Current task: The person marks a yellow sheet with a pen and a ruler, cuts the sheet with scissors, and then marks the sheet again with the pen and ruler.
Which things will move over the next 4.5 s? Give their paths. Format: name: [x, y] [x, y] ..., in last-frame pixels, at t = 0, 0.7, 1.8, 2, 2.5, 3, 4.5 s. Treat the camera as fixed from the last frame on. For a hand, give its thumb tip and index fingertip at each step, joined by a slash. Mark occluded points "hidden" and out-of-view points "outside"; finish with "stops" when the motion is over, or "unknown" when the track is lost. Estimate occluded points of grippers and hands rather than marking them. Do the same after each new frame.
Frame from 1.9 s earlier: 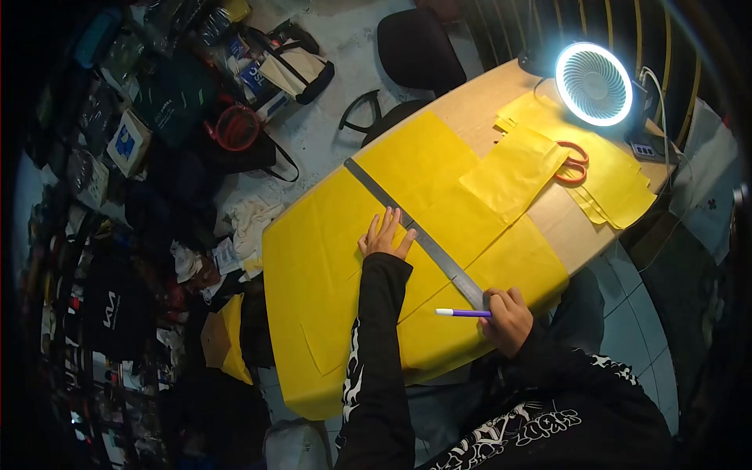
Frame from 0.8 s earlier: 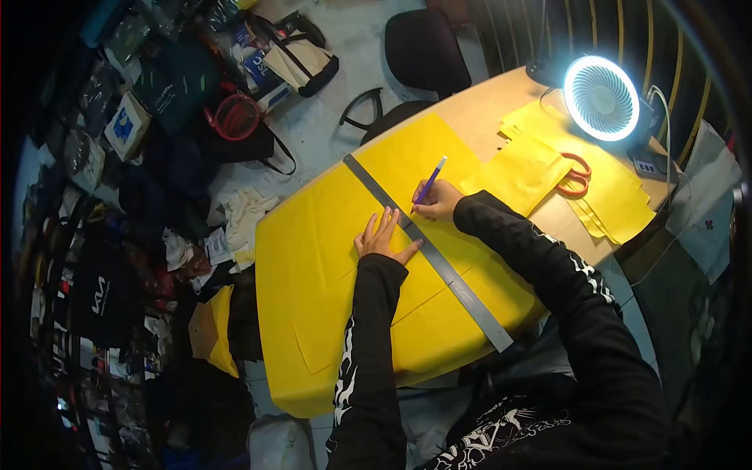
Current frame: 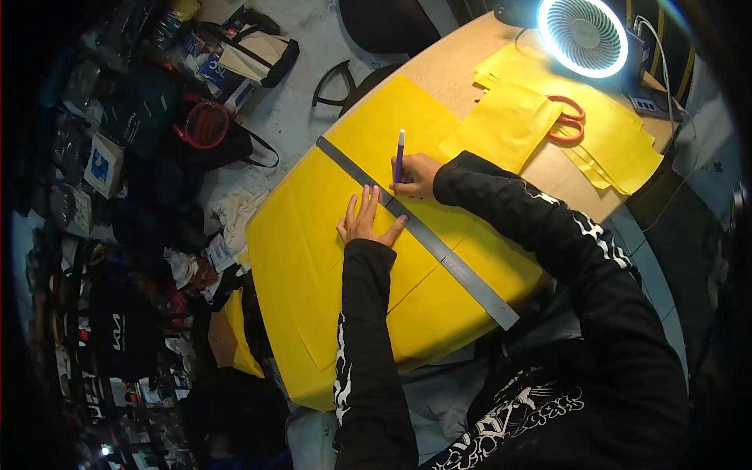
purple pen: [399, 160] [399, 166] [398, 165] [398, 165] [398, 166] [397, 163] [459, 211]
right hand: [393, 189]/[402, 182] [391, 192]/[400, 183] [392, 193]/[400, 184] [392, 193]/[399, 184] [391, 193]/[399, 184] [390, 187]/[398, 181] [452, 245]/[464, 236]

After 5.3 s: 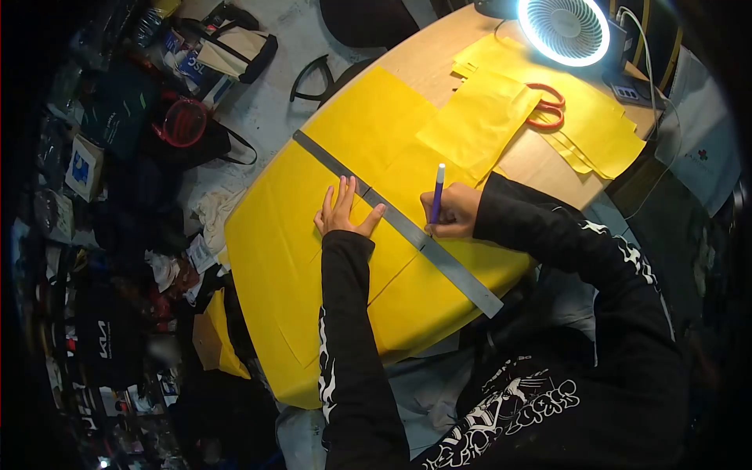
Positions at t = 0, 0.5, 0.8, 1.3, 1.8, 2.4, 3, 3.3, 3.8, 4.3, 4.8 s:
purple pen: [437, 199] [461, 226] [477, 286] [516, 188] [513, 186] [473, 39] [459, 75] [429, 102] [429, 102] [355, 82] [363, 83]
long metal ruler: hidden [390, 210] [383, 208] [374, 181] [366, 186] [371, 105] stops
red-handled scissors: [541, 106] [541, 106] [541, 106] [541, 106] [541, 106] [541, 106] [541, 106] [541, 106] [540, 92] [537, 88] [523, 81]
right hand: [432, 232]/[442, 222] [449, 228]/[447, 223] [472, 298]/[470, 279] [517, 191]/[514, 179] [512, 191]/[514, 176] [460, 27]/[468, 37] [454, 81]/[448, 70] [469, 88]/[466, 75] [553, 110]/[549, 105] [543, 112]/[538, 98] [538, 111]/[536, 96]

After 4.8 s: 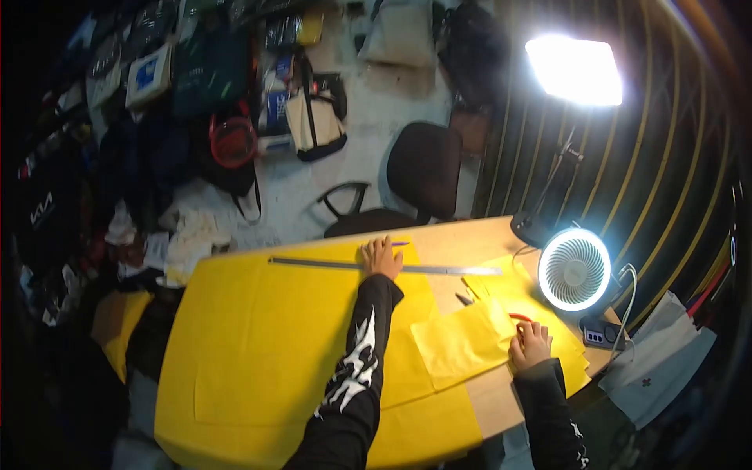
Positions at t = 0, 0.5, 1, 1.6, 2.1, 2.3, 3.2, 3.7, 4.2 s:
purple pen: [392, 246] [435, 271] [437, 298] stops
red-handled scissors: [517, 318] [516, 318] [518, 317] [516, 316] [529, 313] [561, 310] outside outside outside
long yellow sheet strip: [385, 374] [385, 374] [385, 374] [385, 374] [385, 374] [337, 393] [358, 447] stops
left hand: [401, 253]/[389, 239] [430, 270]/[432, 268] [427, 290]/[440, 287] [365, 418]/[362, 383] [363, 422]/[358, 387] [358, 421]/[354, 399] outside/[353, 468] outside outside
right hand: [514, 341]/[519, 329] [514, 340]/[518, 326] [518, 338]/[519, 326] [520, 346]/[519, 325] [559, 324]/[558, 313] [578, 331]/[583, 325] outside outside outside

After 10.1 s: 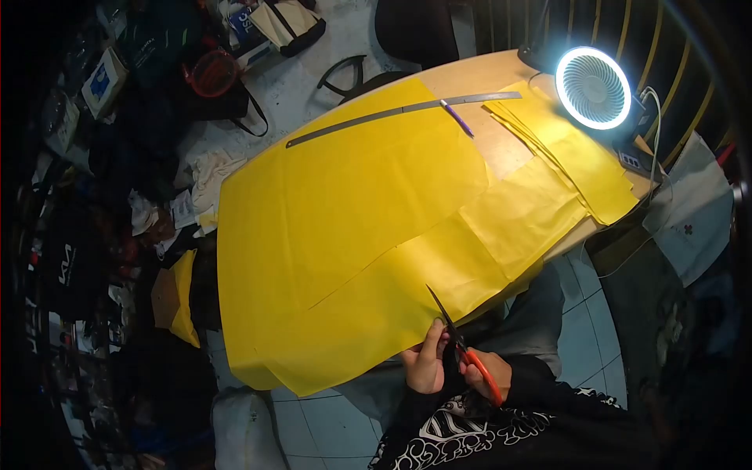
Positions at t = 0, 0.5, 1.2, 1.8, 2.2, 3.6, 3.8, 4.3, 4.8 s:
red-handled scissors: [462, 345] [461, 344] [459, 342] [459, 342] [459, 341] [457, 339] [457, 338] [456, 334] [455, 329]
long yellow sheet strip: [416, 286] [413, 288] [415, 291] [415, 294] [416, 298] [417, 308] stops
left hand: [436, 323]/[430, 320] [435, 326]/[431, 324] [437, 328]/[435, 327] [439, 333]/[437, 332] [441, 337]/[437, 336] [445, 348]/[441, 344] [444, 348]/[442, 346] [447, 352]/[443, 347] [450, 354]/[446, 350]
right hand: [464, 368]/[465, 369] [464, 371]/[464, 367] [461, 366]/[465, 369] [463, 366]/[464, 368] [460, 366]/[463, 366] [454, 366]/[459, 362] [455, 364]/[462, 362] [452, 361]/[461, 358] [451, 354]/[455, 354]

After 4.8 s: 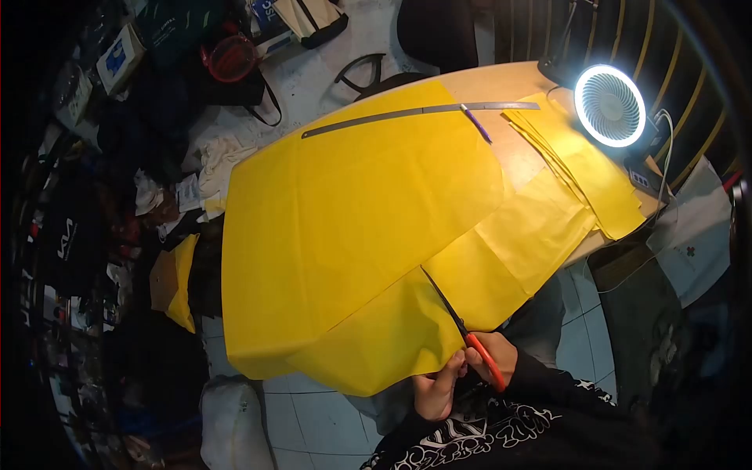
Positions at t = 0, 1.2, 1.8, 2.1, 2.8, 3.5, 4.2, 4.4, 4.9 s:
red-handled scissors: [465, 330] [461, 321] [460, 319] [461, 317] [481, 280] [518, 238] [533, 230] [554, 212] [586, 188]
long yellow sheet strip: [427, 309] [421, 320] [418, 322] [416, 322] [384, 337] [408, 256] [435, 274] [433, 265] [467, 229]
left hand: [459, 355]/[454, 350] [463, 364]/[455, 348] [462, 365]/[450, 348] [462, 363]/[450, 348] [452, 352]/[446, 345] [468, 328]/[460, 301] [357, 294]/[365, 279] [342, 298]/[345, 285] [358, 254]/[343, 236]
right hand: [462, 354]/[462, 356] [458, 342]/[460, 344] [456, 341]/[461, 342] [457, 337]/[466, 341] [510, 261]/[478, 320] [484, 283]/[480, 255] [513, 274]/[506, 249] [530, 254]/[529, 222] [561, 218]/[572, 205]

